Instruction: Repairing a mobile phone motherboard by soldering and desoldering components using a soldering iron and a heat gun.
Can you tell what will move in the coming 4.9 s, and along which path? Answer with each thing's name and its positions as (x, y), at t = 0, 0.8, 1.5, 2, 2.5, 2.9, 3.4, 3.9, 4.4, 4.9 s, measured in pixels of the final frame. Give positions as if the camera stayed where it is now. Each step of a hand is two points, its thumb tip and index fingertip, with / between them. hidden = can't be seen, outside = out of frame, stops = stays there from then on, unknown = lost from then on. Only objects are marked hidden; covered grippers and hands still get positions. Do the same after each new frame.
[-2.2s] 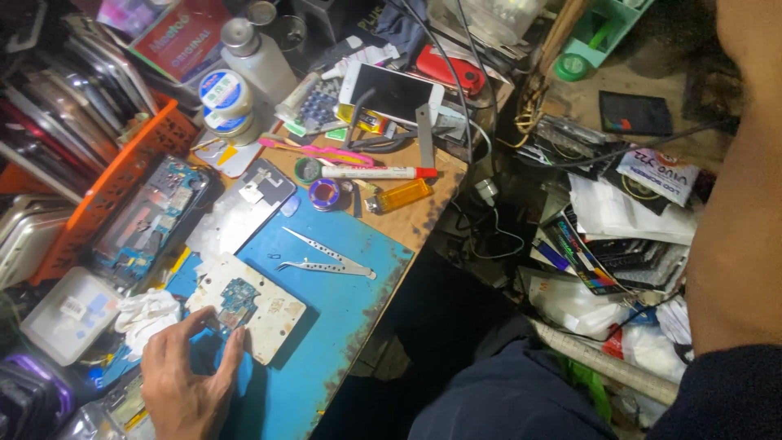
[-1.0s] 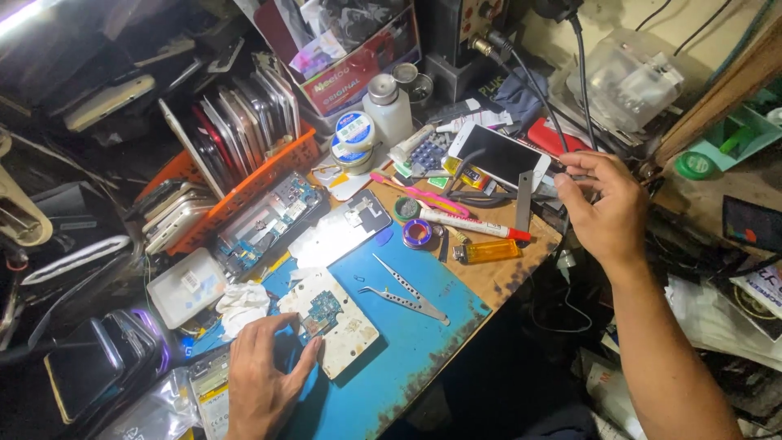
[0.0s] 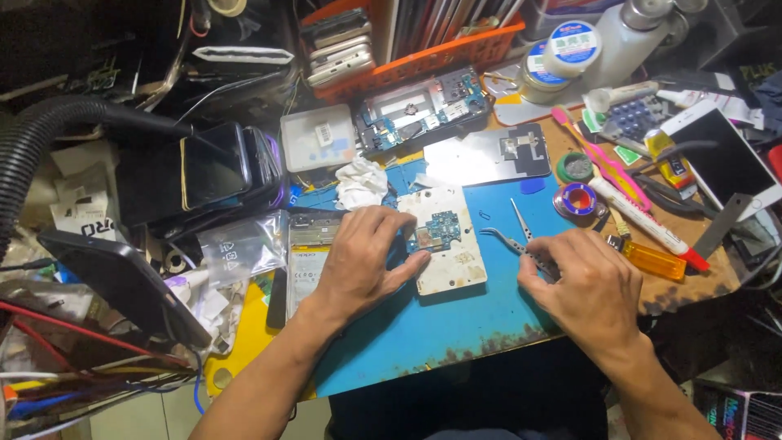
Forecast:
curved metal tweezers: (519, 249) (573, 275) (410, 189) (389, 201) (393, 204) (391, 207) (387, 207) (389, 209) (392, 211) (396, 210)
left hand: (426, 253)/(412, 223) (442, 258)/(432, 234) (417, 193)/(435, 198) (387, 204)/(406, 206) (393, 207)/(402, 199) (390, 207)/(398, 199) (389, 210)/(392, 199) (392, 211)/(393, 201) stops
right hand: (529, 255)/(534, 251) (553, 265)/(571, 259) (512, 237)/(510, 210) (471, 152)/(466, 144) (460, 153)/(468, 154) (463, 146)/(474, 144) (445, 238)/(447, 228) (442, 228)/(452, 223) (445, 226)/(453, 216) (472, 155)/(483, 152)

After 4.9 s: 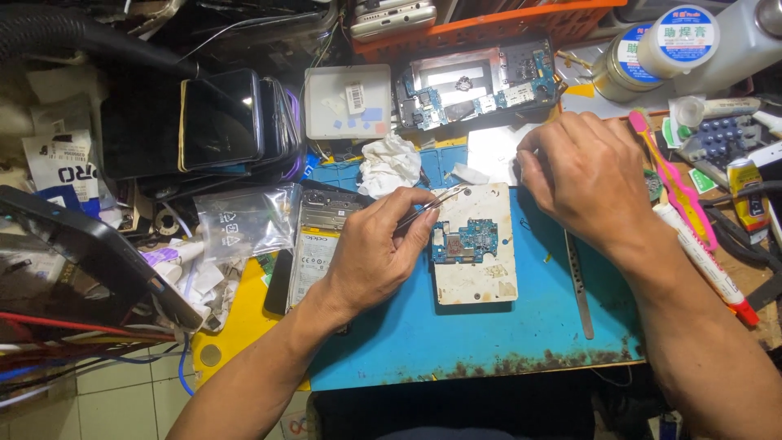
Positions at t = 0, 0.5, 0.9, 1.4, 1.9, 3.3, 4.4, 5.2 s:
curved metal tweezers: (429, 207) (424, 211) (427, 209) (429, 211) (430, 210) (439, 233) stops
left hand: (433, 218)/(433, 203) (434, 220)/(433, 203) (434, 219)/(434, 201) (436, 221)/(436, 204) (436, 220)/(436, 203) (461, 264)/(442, 222) stops
right hand: (526, 154)/(541, 153) (524, 165)/(535, 156) (557, 154)/(556, 141) (531, 171)/(540, 161) (529, 170)/(541, 168) (501, 225)/(504, 232) (526, 203)/(523, 209) (499, 229)/(506, 222)

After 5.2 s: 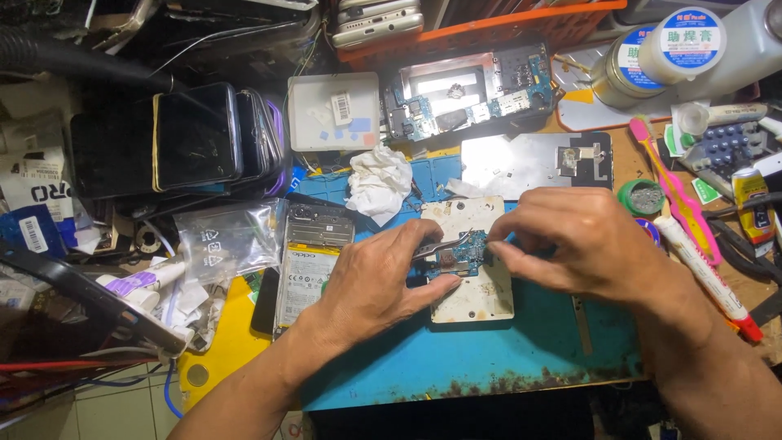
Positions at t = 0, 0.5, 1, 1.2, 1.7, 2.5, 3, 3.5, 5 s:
right hand: (492, 248)/(499, 240) (483, 245)/(494, 251) (500, 246)/(506, 237) (499, 248)/(506, 239) (487, 259)/(494, 252) (486, 263)/(491, 251) (485, 262)/(493, 251) (501, 244)/(505, 232) (499, 241)/(505, 230)

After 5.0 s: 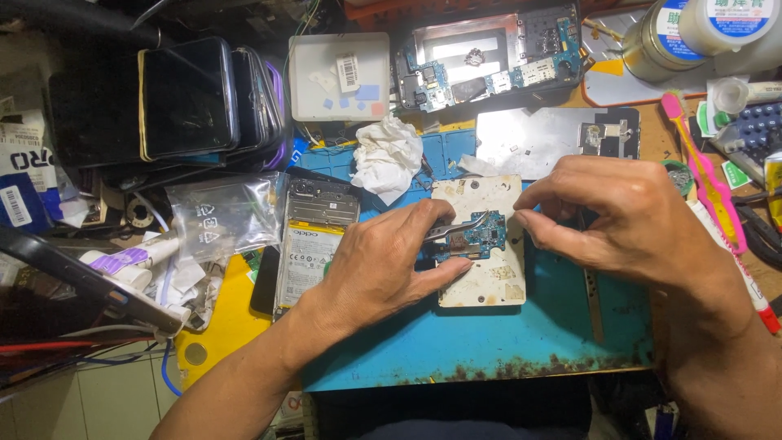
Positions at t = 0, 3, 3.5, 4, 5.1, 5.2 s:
curved metal tweezers: (440, 232) (448, 214) (445, 229) (453, 229) stops
black heat gun: hidden hidden (734, 206) (729, 199) (702, 197) (698, 192)
left hand: (466, 261)/(443, 220) (445, 220)/(445, 204) (447, 239)/(441, 219) stops

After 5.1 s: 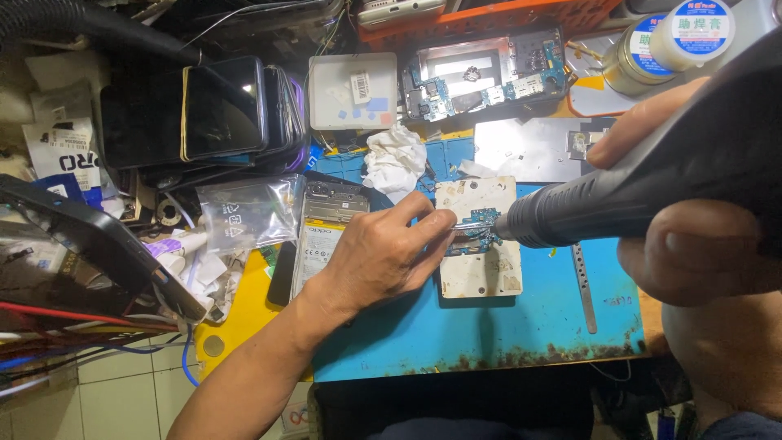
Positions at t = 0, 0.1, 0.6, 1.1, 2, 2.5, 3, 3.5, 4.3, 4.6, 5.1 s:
right hand: (684, 161)/(611, 159) (646, 175)/(602, 145) (639, 224)/(597, 150) (641, 185)/(598, 150) (635, 195)/(600, 153) (636, 196)/(598, 155) (636, 195)/(599, 157) (638, 196)/(600, 158) (639, 198)/(605, 162) stops

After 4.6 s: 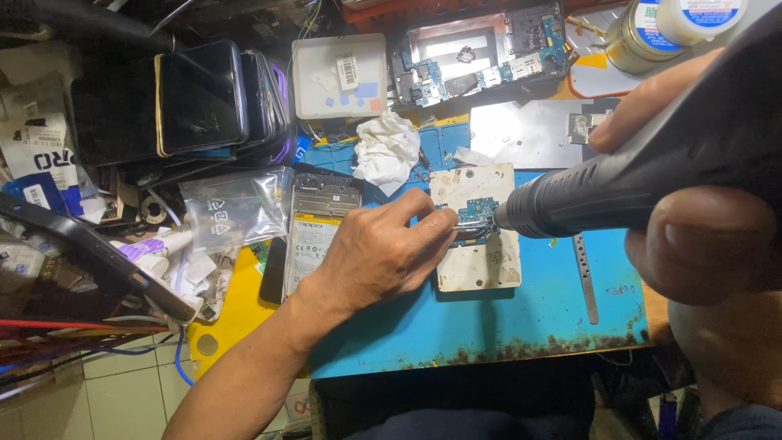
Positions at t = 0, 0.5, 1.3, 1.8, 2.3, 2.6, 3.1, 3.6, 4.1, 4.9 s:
black heat gun: (660, 171) (660, 173) (662, 172) (667, 170) (670, 172) (667, 171) (668, 172) (669, 175) (686, 156) (703, 157)
right hand: (655, 185)/(615, 148) (652, 185)/(610, 149) (658, 179)/(615, 147) (668, 184)/(622, 151) (665, 182)/(619, 152) (666, 179)/(617, 150) (667, 183)/(618, 156) (666, 182)/(616, 155) (639, 173)/(609, 126) (640, 170)/(626, 157)

